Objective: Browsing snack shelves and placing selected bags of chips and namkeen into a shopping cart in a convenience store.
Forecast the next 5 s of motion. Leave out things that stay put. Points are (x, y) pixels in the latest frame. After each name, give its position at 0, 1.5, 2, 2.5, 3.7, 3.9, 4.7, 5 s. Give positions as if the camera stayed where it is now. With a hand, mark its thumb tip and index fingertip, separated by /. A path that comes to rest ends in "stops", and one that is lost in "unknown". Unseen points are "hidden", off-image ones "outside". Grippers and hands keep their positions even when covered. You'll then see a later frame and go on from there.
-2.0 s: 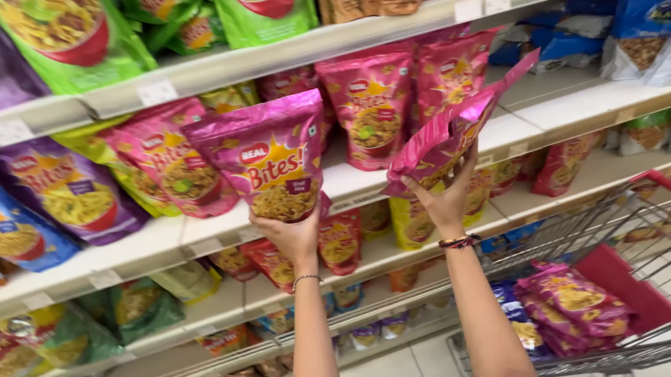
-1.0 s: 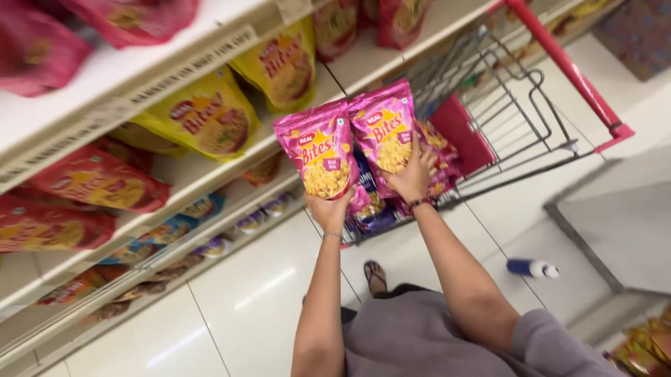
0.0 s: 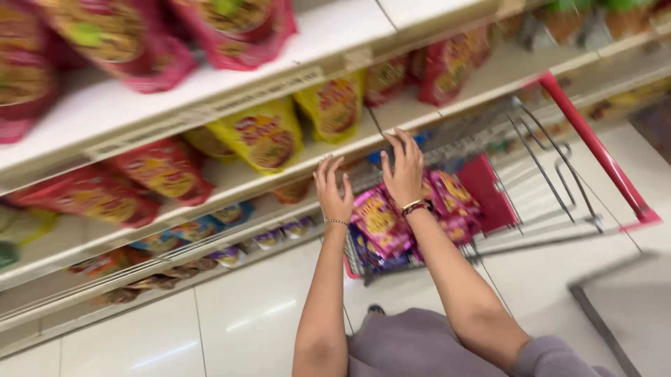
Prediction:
pink Bites Chana bag: (21, 75) outside outside outside stops
pink Bites Chana bag: (115, 40) (115, 40) (115, 40) outside outside outside stops
pink Bites Chana bag: (236, 26) (236, 26) (236, 26) (236, 26) (236, 26) (236, 26) (151, 2) outside
left hand: (345, 175)/(341, 159) (39, 107)/outside outside (122, 68)/(91, 41) (75, 75)/(20, 49) (103, 65)/(83, 46) (170, 71)/(113, 40) (164, 54)/(91, 8)
right hand: (382, 153)/(388, 134) (41, 93)/outside (58, 89)/(8, 39) (104, 65)/outside (107, 84)/outside (166, 39)/(153, 7) (181, 54)/(208, 0) (187, 40)/outside

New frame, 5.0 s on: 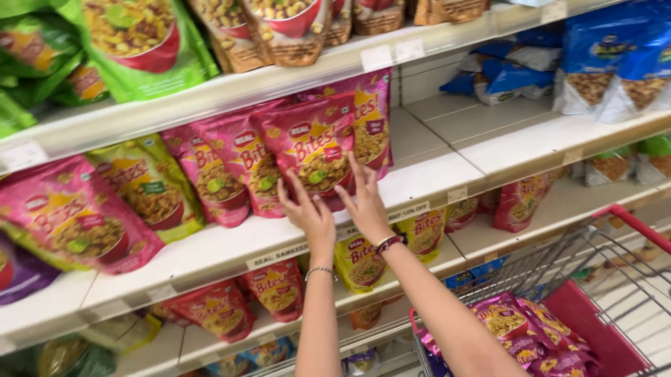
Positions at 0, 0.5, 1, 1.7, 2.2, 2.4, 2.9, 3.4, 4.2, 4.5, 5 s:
magenta Bites Bhel Mix bag: (503, 325) (503, 325) (503, 325) (503, 325) (503, 325) (503, 325) (503, 325) (503, 325) (471, 338) (480, 332) (498, 299)
pink Bites Chana bag: (318, 150) (493, 169) stops
pink Bites Chana bag: (71, 218) (71, 218) (101, 214) (170, 189) (175, 179) (184, 210) stops
left hand: (316, 196)/(287, 173) (258, 219)/(231, 198) (129, 269)/(65, 271) (178, 242)/(153, 228) (198, 232)/(162, 217) (211, 254)/(183, 238) (364, 298)/(354, 276) (490, 344)/(474, 318) (469, 349)/(456, 364) (484, 345)/(459, 360) (517, 339)/(484, 323)
right hand: (335, 187)/(353, 152) (288, 204)/(292, 181) (155, 246)/(169, 215) (205, 234)/(228, 203) (221, 216)/(250, 185) (237, 239)/(244, 212) (396, 285)/(413, 258) (531, 341)/(543, 311) (493, 339)/(508, 336) (504, 338)/(505, 338) (544, 327)/(532, 298)

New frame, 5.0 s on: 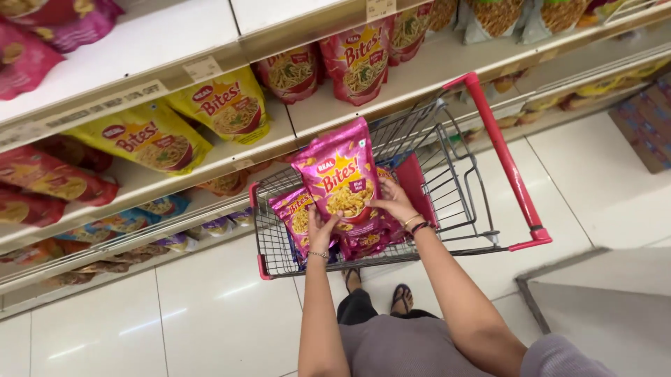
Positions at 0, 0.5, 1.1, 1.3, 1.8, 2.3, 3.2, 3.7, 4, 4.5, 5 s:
magenta Bites Bhel Mix bag: (342, 178) (371, 181) (389, 197) (391, 206) (390, 213) (364, 181) (367, 127) (247, 18) outside outside outside
left hand: (340, 213)/(323, 199) (309, 145)/(306, 129) (313, 139)/(319, 135) (314, 143)/(316, 137) (293, 133)/(306, 157) (230, 120)/(266, 118) (280, 144)/(314, 139) (179, 55)/(217, 42) (219, 8)/outside outside outside
right hand: (367, 204)/(372, 178) (391, 153)/(382, 138) (396, 112)/(389, 117) (402, 106)/(389, 112) (403, 100)/(399, 95) (383, 160)/(370, 134) (414, 87)/(410, 76) (311, 90)/(324, 4) (249, 11)/outside outside outside

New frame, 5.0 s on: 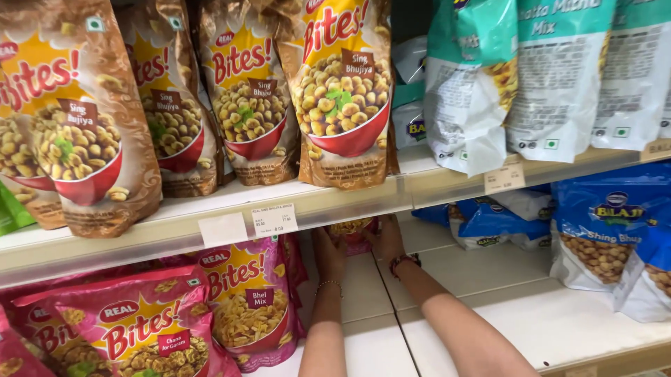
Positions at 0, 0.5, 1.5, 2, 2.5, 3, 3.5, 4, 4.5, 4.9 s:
magenta Bites Bhel Mix bag: (353, 230) (351, 225) (415, 243) stops
left hand: (345, 235)/(318, 213) (336, 232)/(327, 210) (428, 349)/(400, 314) outside outside outside outside outside outside outside
right hand: (360, 230)/(376, 210) (363, 233)/(364, 207) (472, 337)/(471, 297) outside outside outside outside outside outside outside

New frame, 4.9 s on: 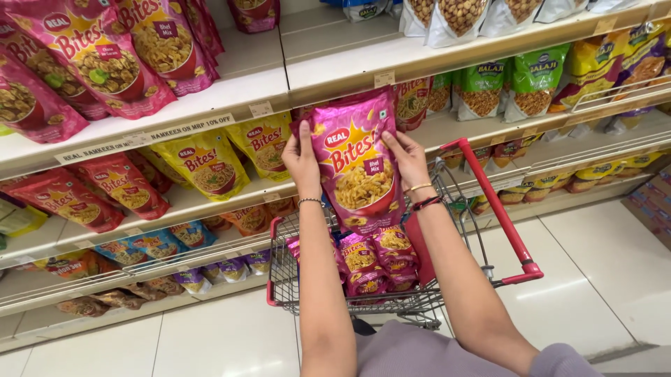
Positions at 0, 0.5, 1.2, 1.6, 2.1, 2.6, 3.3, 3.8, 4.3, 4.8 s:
magenta Bites Bhel Mix bag: (354, 160) (357, 177) (370, 175) (366, 163) (336, 107) (304, 24) (312, 33) (314, 41) (314, 36) (309, 8)
left hand: (304, 125)/(314, 125) (311, 136)/(323, 156) (309, 136)/(322, 149) (318, 138)/(332, 140) (285, 88)/(291, 83) (310, 74)/(272, 33) (309, 47)/(277, 17) (307, 49)/(289, 23) (307, 47)/(293, 28) (320, 57)/(306, 39)
right hand: (386, 135)/(382, 129) (388, 126)/(382, 127) (396, 111)/(389, 113) (399, 104)/(391, 108) (358, 135)/(359, 112) (326, 51)/(332, 32) (328, 61)/(344, 13) (328, 51)/(338, 26) (324, 49)/(331, 29) (339, 58)/(345, 27)

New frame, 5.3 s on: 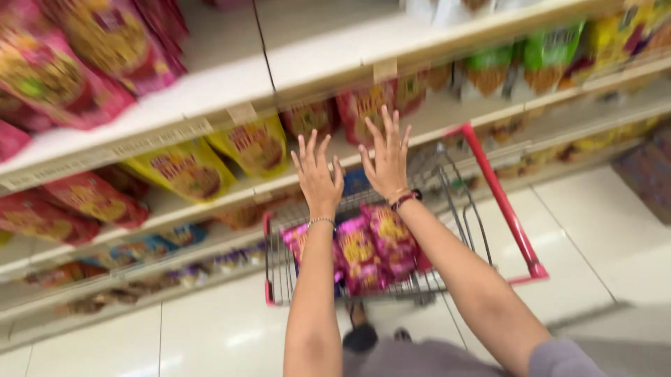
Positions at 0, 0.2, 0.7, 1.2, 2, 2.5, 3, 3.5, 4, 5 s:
magenta Bites Bhel Mix bag: (393, 232) (393, 232) (390, 230) (383, 223) (387, 220) (385, 182) (378, 178) (397, 164) (393, 156) (386, 162)
left hand: (334, 158)/(326, 135) (346, 191)/(339, 173) (371, 256)/(360, 248) (389, 232)/(361, 235) (380, 235)/(374, 230) (345, 178)/(353, 180) (322, 171)/(321, 163) (338, 150)/(338, 142) (336, 144)/(334, 143) (309, 129)/(322, 136)
right hand: (360, 145)/(368, 116) (377, 177)/(382, 153) (402, 246)/(409, 233) (397, 236)/(405, 235) (416, 214)/(410, 219) (425, 166)/(422, 165) (425, 156)/(419, 153) (446, 136)/(439, 133) (444, 133)/(438, 128) (435, 92)/(429, 87)

